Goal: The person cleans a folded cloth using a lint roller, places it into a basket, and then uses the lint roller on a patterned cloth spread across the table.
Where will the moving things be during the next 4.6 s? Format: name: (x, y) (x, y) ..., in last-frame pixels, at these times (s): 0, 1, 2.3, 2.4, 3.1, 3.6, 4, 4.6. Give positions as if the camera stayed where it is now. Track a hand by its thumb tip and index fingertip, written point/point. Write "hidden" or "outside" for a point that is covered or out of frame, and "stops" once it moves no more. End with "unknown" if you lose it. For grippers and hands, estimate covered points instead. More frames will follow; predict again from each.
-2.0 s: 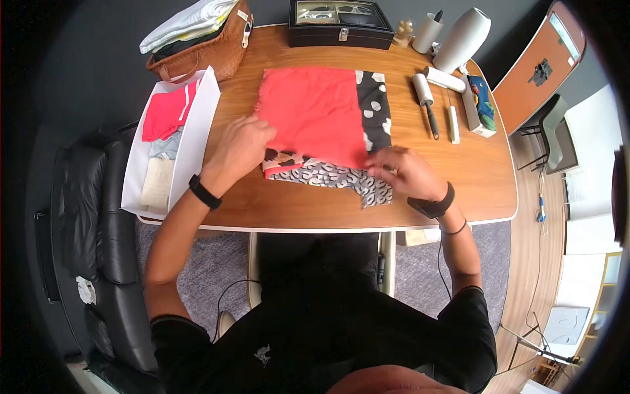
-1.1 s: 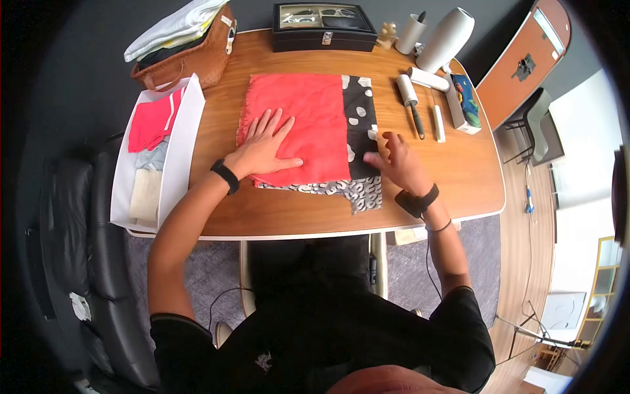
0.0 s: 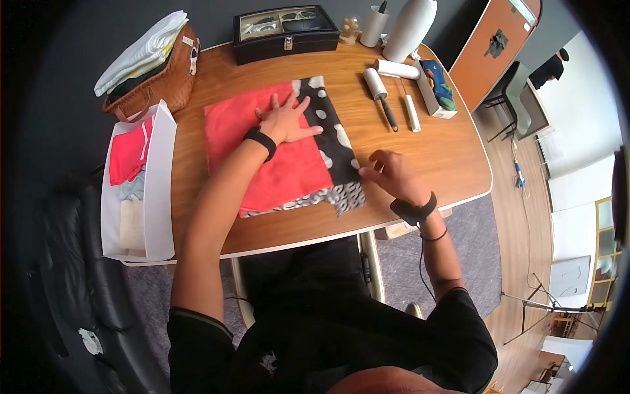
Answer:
red scarf with black-and-white patterned border: (283, 148) (287, 160) (285, 142) (286, 140) (286, 137) (283, 134) (280, 132) (276, 130)
lint roller with gray handle: (379, 92) (308, 95) (344, 82) (327, 99) (319, 111) (318, 112) (325, 116) (325, 116)
left hand: (320, 133)/(306, 98) (294, 141)/(261, 115) (261, 120)/(240, 91) (260, 125)/(240, 94) (279, 193)/(262, 130) unknown
right hand: (364, 169)/(372, 164) (323, 124)/(319, 103) (354, 108)/(355, 99) (344, 118)/(344, 107) (339, 130)/(334, 118) (339, 130)/(331, 119) (351, 125)/(344, 115) (345, 121)/(344, 126)

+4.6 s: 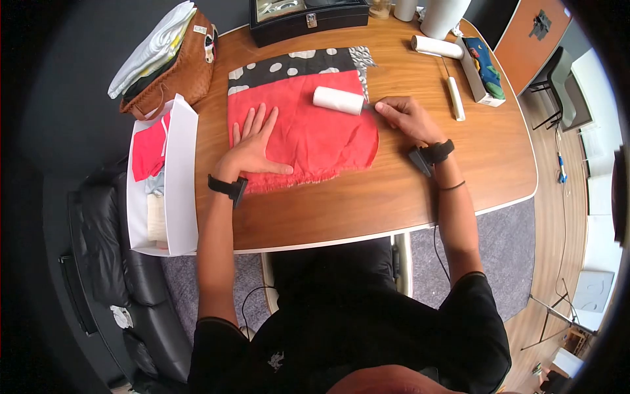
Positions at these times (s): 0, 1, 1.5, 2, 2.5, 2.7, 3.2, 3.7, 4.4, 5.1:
red scarf with black-and-white patterned border: (301, 118) (299, 116) (300, 117) (300, 118) (327, 129) (327, 127) (329, 127) (327, 129) (323, 131) (330, 128)
lint roller with gray handle: (353, 103) (377, 123) (376, 128) (372, 101) (345, 113) (346, 120) (337, 129) (329, 199) (297, 160) (331, 111)
right hand: (377, 108)/(377, 114) (393, 127)/(399, 135) (396, 129)/(403, 136) (395, 108)/(392, 112) (370, 121)/(368, 114) (370, 129)/(366, 120) (365, 134)/(356, 130) (356, 181)/(337, 177) (336, 170)/(319, 156) (364, 123)/(355, 109)

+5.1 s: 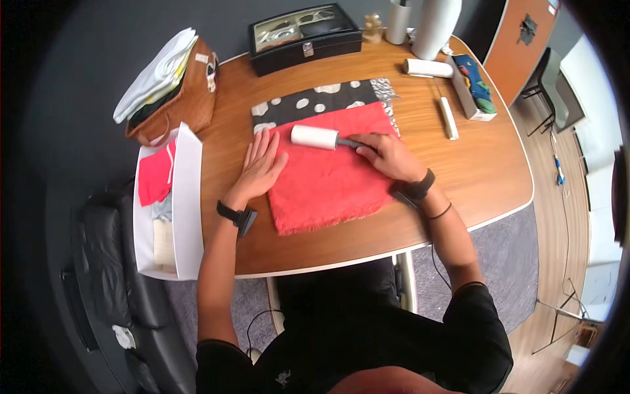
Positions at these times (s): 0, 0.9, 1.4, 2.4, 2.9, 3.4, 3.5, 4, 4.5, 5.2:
red scarf with black-and-white patterned border: (330, 156) (328, 156) (328, 154) (301, 146) (275, 143) (277, 142) (279, 146) (287, 154) (284, 151) (305, 171)
lint roller with gray handle: (330, 140) (370, 101) (372, 85) (352, 87) (373, 74) (356, 116) (360, 108) (335, 135) (332, 157) (360, 103)
left hand: (284, 158)/(274, 132) (295, 194)/(275, 132) (285, 179)/(261, 133) (299, 200)/(287, 139) (275, 201)/(261, 138) (305, 185)/(284, 144) (310, 195)/(290, 151) (319, 166)/(304, 131) (314, 175)/(291, 123) (336, 230)/(335, 170)
right hand: (361, 150)/(353, 137) (391, 128)/(391, 113) (384, 114)/(383, 102) (378, 122)/(369, 106) (393, 116)/(387, 96) (376, 137)/(383, 136) (371, 134)/(387, 140) (353, 180)/(375, 167) (356, 198)/(367, 175) (365, 143)/(386, 139)

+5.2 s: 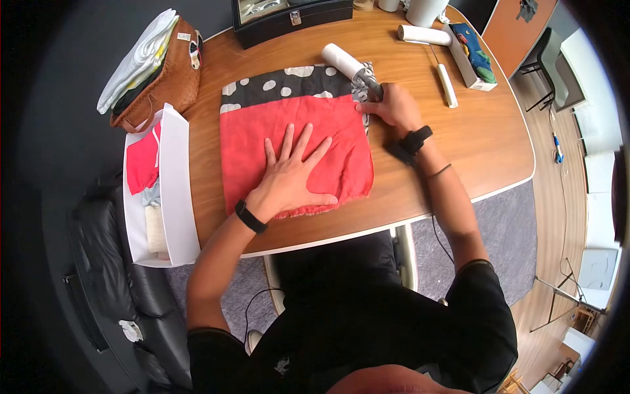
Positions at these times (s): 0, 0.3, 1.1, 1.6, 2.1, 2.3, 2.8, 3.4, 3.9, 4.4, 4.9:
lint roller with gray handle: (352, 69) (343, 65) (351, 61) (353, 44) (347, 48) (345, 71) (332, 103) (332, 98) (329, 86) (323, 67) (349, 83)
right hand: (358, 110)/(381, 106) (346, 98)/(373, 102) (355, 86)/(378, 90) (359, 72)/(369, 98) (354, 80)/(362, 108) (356, 94)/(362, 98) (345, 136)/(347, 99) (347, 132)/(347, 88) (330, 111)/(347, 85) (326, 80)/(346, 72) (364, 95)/(373, 95)

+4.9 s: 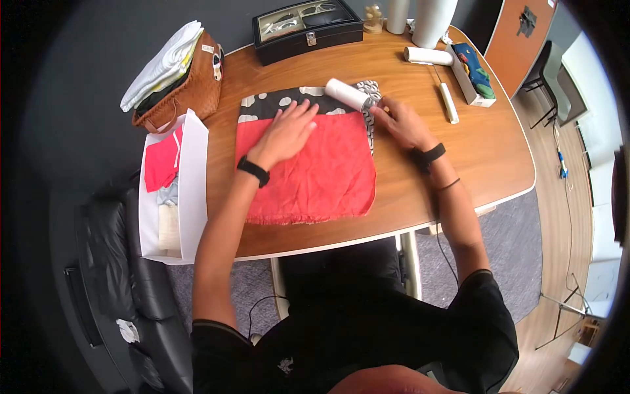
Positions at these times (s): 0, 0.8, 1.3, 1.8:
lint roller with gray handle: (359, 100) (345, 121) (328, 179) (333, 147)
left hand: (314, 125)/(314, 105) (302, 117)/(293, 93) (314, 137)/(291, 96) (308, 148)/(291, 96)
right hand: (372, 111)/(380, 112) (366, 126)/(368, 135) (350, 174)/(347, 174) (359, 147)/(355, 148)

